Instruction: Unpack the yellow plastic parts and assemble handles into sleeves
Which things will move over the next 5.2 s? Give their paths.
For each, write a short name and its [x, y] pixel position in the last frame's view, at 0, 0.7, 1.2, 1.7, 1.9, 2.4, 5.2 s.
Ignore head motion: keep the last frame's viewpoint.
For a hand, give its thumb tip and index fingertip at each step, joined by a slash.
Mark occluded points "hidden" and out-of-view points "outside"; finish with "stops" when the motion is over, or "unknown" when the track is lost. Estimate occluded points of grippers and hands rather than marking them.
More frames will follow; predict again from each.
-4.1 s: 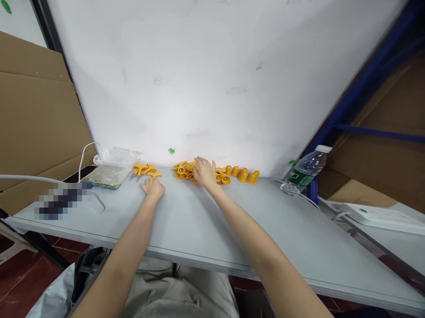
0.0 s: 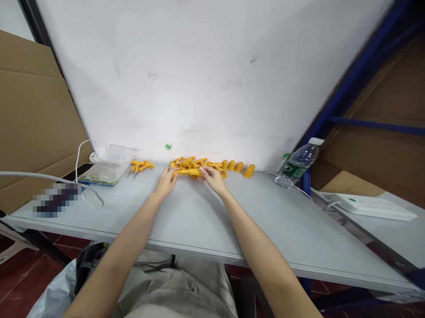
right hand: [200, 168]/[197, 171] [198, 168]/[197, 174] [200, 165]/[203, 179] [197, 170]/[198, 176] [197, 169]/[197, 177] [196, 172]/[196, 173] [252, 170]/[254, 168]

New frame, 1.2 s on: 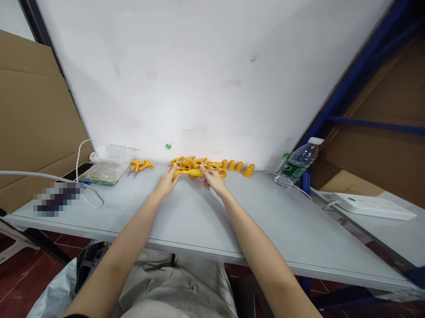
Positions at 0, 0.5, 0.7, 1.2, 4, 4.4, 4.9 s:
right hand: [200, 165]/[203, 179] [197, 170]/[198, 175] [197, 168]/[197, 176] [196, 171]/[196, 172] [252, 170]/[254, 168] [239, 174]/[240, 173] [252, 169]/[253, 169]

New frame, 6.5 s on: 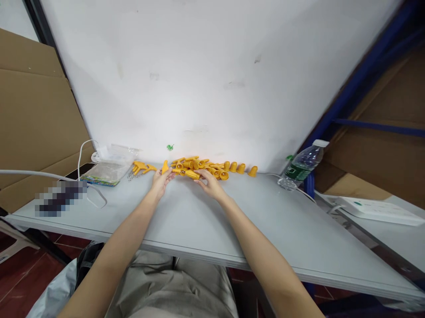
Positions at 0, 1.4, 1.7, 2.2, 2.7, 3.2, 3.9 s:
yellow T-shaped corkscrew handle: [165, 168] [177, 172] stops
left hand: [172, 168]/[168, 167] [179, 176]/[180, 167] [179, 175]/[179, 167] [180, 176]/[179, 167] [179, 175]/[179, 167] [179, 174]/[180, 167] [179, 174]/[177, 169]
right hand: [194, 180]/[191, 172] [202, 170]/[204, 181] [201, 174]/[199, 171] [203, 167]/[204, 180] [200, 174]/[199, 173] [203, 165]/[203, 180] [198, 175]/[196, 167]

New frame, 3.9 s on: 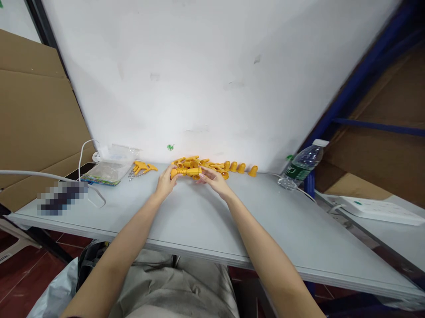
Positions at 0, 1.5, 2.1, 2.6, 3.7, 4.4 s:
yellow T-shaped corkscrew handle: [175, 172] [198, 151] [191, 156] stops
yellow plastic sleeve: [193, 171] [206, 158] [192, 165] stops
left hand: [180, 173]/[178, 169] [178, 173]/[178, 167] [178, 174]/[180, 170] [179, 175]/[181, 171] [180, 177]/[183, 175] [152, 177]/[154, 174]
right hand: [198, 174]/[196, 166] [205, 160]/[202, 152] [195, 169]/[191, 163] [235, 162]/[238, 155] [246, 174]/[246, 173] [238, 176]/[241, 173]

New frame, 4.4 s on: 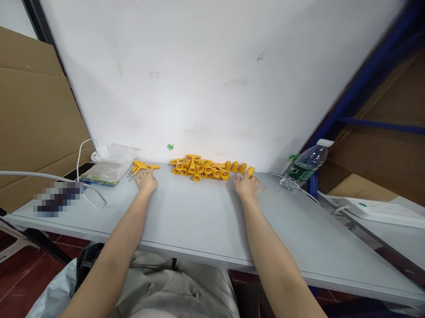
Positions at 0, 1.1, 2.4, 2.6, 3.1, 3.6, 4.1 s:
yellow T-shaped corkscrew handle: [152, 168] [164, 173] [174, 173] stops
yellow plastic sleeve: [250, 172] [197, 172] [194, 173] stops
left hand: [152, 177]/[153, 174] [162, 176]/[167, 171] [176, 175]/[178, 169] stops
right hand: [240, 176]/[243, 174] [201, 176]/[198, 168] [200, 170]/[198, 173] [197, 176]/[197, 173] [201, 165]/[203, 181] [197, 175]/[195, 167] [196, 174]/[196, 170]

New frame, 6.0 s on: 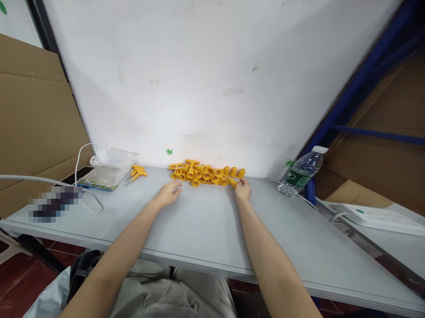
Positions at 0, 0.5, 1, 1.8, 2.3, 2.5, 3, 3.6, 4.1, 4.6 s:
yellow plastic sleeve: [240, 173] [240, 173] [242, 174] [244, 174] [252, 181] [253, 179] [230, 168] [218, 170] [191, 180] [193, 179]
yellow T-shaped corkscrew handle: [141, 172] [141, 172] [141, 172] [141, 172] [141, 172] [141, 172] [141, 172] [160, 182] [165, 178] [165, 178]
left hand: [179, 188]/[183, 187] [180, 189]/[184, 188] [181, 190]/[185, 189] [181, 191]/[185, 190] [180, 191]/[184, 190] [178, 189]/[182, 189] [146, 182]/[141, 176] [155, 186]/[162, 180] [163, 181]/[168, 177] [163, 180]/[167, 176]

